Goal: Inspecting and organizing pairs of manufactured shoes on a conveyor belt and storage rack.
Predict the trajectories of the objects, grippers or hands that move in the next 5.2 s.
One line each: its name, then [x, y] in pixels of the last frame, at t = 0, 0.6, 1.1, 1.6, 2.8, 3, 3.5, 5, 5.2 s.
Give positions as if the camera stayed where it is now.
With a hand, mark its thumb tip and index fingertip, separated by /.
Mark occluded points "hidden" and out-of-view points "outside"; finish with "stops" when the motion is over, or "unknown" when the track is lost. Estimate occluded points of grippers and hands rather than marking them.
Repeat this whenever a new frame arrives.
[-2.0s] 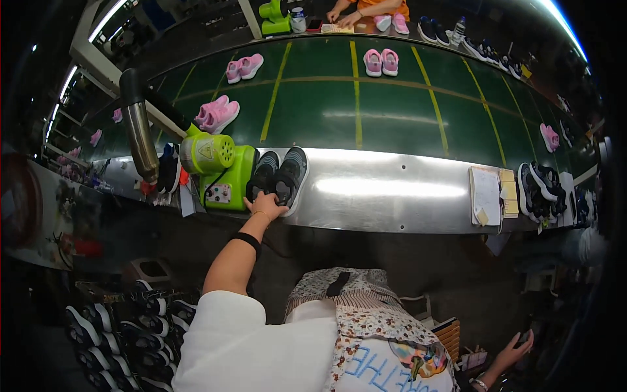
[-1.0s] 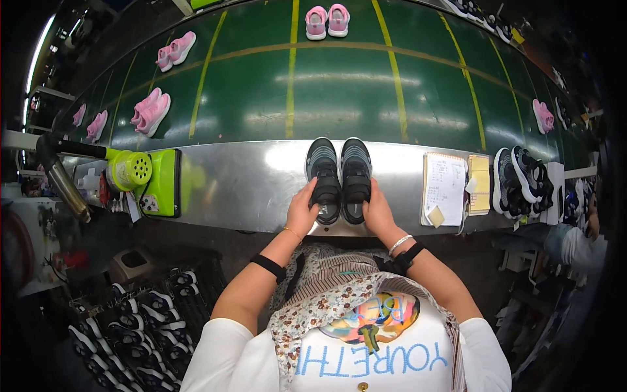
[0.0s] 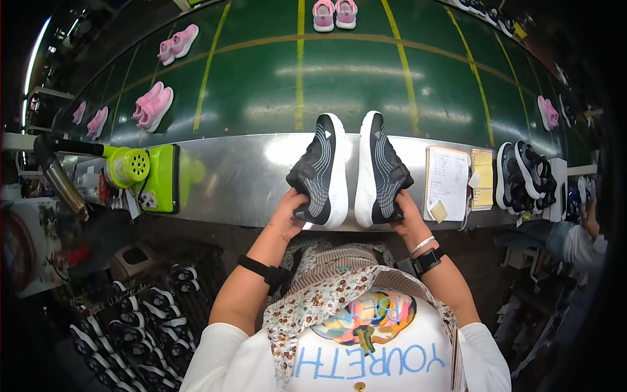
black sneaker with white sole: [319, 171] [329, 167] [332, 168] [329, 161] [339, 186] [337, 181] [338, 185] [326, 176] [317, 175]
black sneaker with white sole: [380, 171] [389, 170] [394, 170] [398, 164] [406, 190] [403, 185] [402, 185] [379, 181] [372, 182]
left hand: [307, 198]/[312, 181] [320, 191]/[329, 175] [321, 189]/[333, 174] [316, 188]/[326, 166] [300, 182]/[352, 179] [302, 180]/[349, 179] [298, 182]/[331, 175] [319, 171]/[335, 168] [305, 172]/[325, 169]
right hand: [391, 195]/[385, 182] [392, 197]/[382, 179] [396, 197]/[386, 177] [408, 200]/[399, 174] [426, 192]/[378, 185] [437, 192]/[373, 181] [432, 184]/[402, 177] [385, 182]/[370, 177] [385, 177]/[363, 172]

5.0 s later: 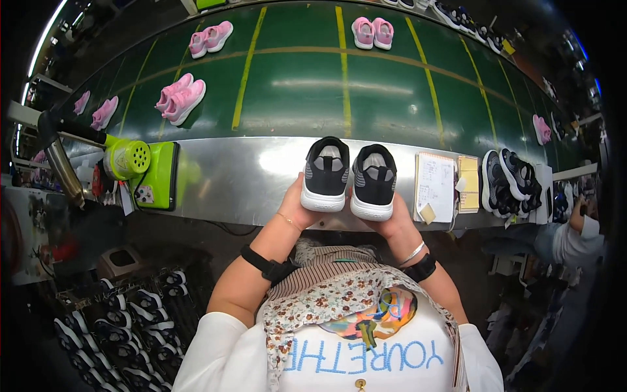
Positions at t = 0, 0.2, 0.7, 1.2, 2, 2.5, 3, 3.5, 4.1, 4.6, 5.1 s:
black sneaker with white sole: [325, 174] [316, 175] [233, 180] [223, 183] [230, 177] [229, 180] [229, 180] [220, 180] [248, 169] [260, 165] [253, 155]
black sneaker with white sole: hidden hidden hidden hidden hidden [249, 164] [161, 149] stops
black sneaker with white sole: [515, 174] [515, 174] [515, 174] [513, 174] [451, 131] [316, 164] [318, 167] [293, 169] [310, 164] [321, 165] [322, 155]
left hand: [319, 170]/[334, 167] [305, 171]/[323, 169] [214, 177]/[225, 175] [190, 203]/[189, 205] [242, 193]/[232, 187] [283, 197]/[273, 178] [263, 188]/[253, 173] [216, 200]/[214, 186] [239, 200]/[250, 180] [249, 196]/[259, 181] [244, 194]/[246, 164]
right hand: [378, 182]/[365, 177] [378, 177]/[358, 172] [402, 184]/[402, 180] [516, 192]/[522, 175] [474, 198]/[482, 171] [311, 219]/[313, 203] [339, 188]/[351, 171] [304, 186]/[307, 165] [319, 187]/[312, 171] [330, 186]/[320, 173] [332, 177]/[340, 147]

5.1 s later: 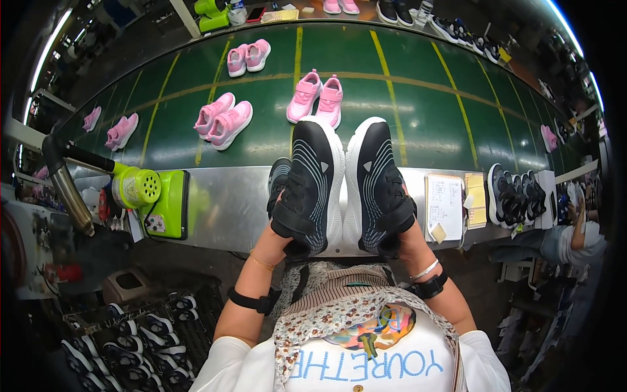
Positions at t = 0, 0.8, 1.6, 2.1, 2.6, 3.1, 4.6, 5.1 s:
black sneaker with white sole: [309, 186] [312, 215] [303, 208] [300, 205] [287, 207] [287, 200] [262, 204] [253, 200]
black sneaker with white sole: [378, 186] [378, 215] [371, 210] [368, 208] [358, 211] [346, 204] [309, 205] [299, 200]
left hand: [304, 224]/[300, 194] [273, 214]/[327, 206] [266, 210]/[291, 195] [272, 209]/[289, 187] [258, 195]/[283, 189] [275, 197]/[293, 190] [254, 194]/[269, 187] [248, 191]/[265, 186]
right hand: [391, 206]/[390, 178] [411, 217]/[354, 214] [393, 222]/[388, 194] [389, 213]/[386, 189] [387, 197]/[367, 195] [353, 195]/[336, 194] [333, 187]/[304, 183] [328, 184]/[297, 180]

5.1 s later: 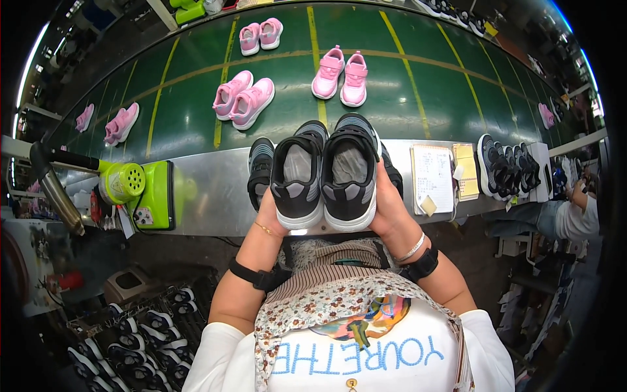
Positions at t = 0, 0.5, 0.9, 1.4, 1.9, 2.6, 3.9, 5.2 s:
black sneaker with white sole: [298, 176] [310, 194] [307, 188] [189, 191] [167, 176] stops
black sneaker with white sole: [391, 174] [391, 174] [391, 174] [391, 174] [262, 177] hidden hidden hidden
black sneaker with white sole: [350, 173] [359, 176] [417, 169] [285, 183] [342, 166] [244, 158] [217, 163] [291, 165]
left hand: [292, 168]/[310, 162] [309, 217]/[302, 189] [317, 235]/[312, 225] [202, 233]/[194, 230] [285, 221]/[281, 214] [251, 192]/[261, 173] [221, 197]/[225, 167] [276, 181]/[291, 179]
right hand: [377, 157]/[345, 154] [384, 160]/[358, 160] [431, 160]/[417, 159] [294, 172]/[277, 182] [355, 152]/[332, 158] [305, 170]/[296, 144] [264, 205]/[268, 184] [438, 189]/[436, 189]

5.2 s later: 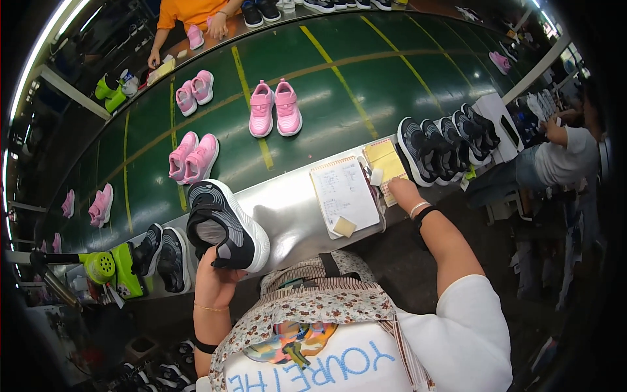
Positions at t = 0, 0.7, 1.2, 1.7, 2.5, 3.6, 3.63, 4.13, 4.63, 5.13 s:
black sneaker with white sole: hidden [202, 243] [202, 243] [202, 243] [196, 243] [184, 261] [183, 260] [180, 258] stops
black sneaker with white sole: [225, 227] [219, 220] [209, 222] [200, 228] [226, 239] [205, 255] [204, 254] [203, 250] [195, 250] [195, 250]
pink sneaker with strap: [261, 109] [261, 109] [261, 109] [261, 109] [261, 109] [270, 111] [270, 112] [248, 227] [260, 227] [251, 231]
pink sneaker with strap: [288, 108] [288, 108] [288, 108] [288, 108] [288, 108] [292, 98] [292, 98] [230, 227] [225, 229] [212, 240]
left hand: [217, 244]/[230, 238] [221, 239]/[225, 222] [208, 238]/[224, 230] [203, 245]/[216, 228] [225, 273]/[215, 258] [219, 288]/[208, 288] [219, 287]/[207, 288] [215, 282]/[204, 282] [228, 249]/[215, 238] [214, 260]/[213, 243]
right hand: [395, 189]/[393, 189] [393, 186]/[394, 187] [292, 229]/[281, 222] [262, 260]/[242, 255] [269, 250]/[266, 243] [269, 108]/[283, 89] [269, 111]/[281, 92] [268, 230]/[262, 232] [273, 239]/[281, 215] [271, 243]/[266, 222]

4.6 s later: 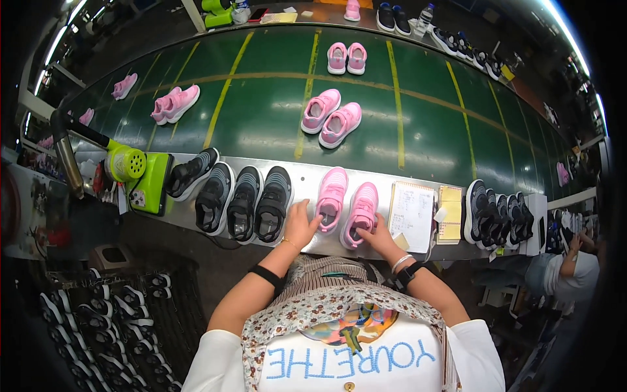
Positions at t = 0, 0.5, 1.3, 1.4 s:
pink sneaker with strap: [361, 215] [373, 215] [349, 209] [344, 209]
pink sneaker with strap: [331, 199] [324, 205] [305, 203] [305, 202]
left hand: [317, 219]/[307, 201] [307, 225]/[312, 206] [295, 219]/[295, 199] [297, 217]/[297, 199]
right hand: [362, 231]/[376, 213] [377, 234]/[378, 213] [362, 225]/[359, 207] [360, 223]/[358, 204]

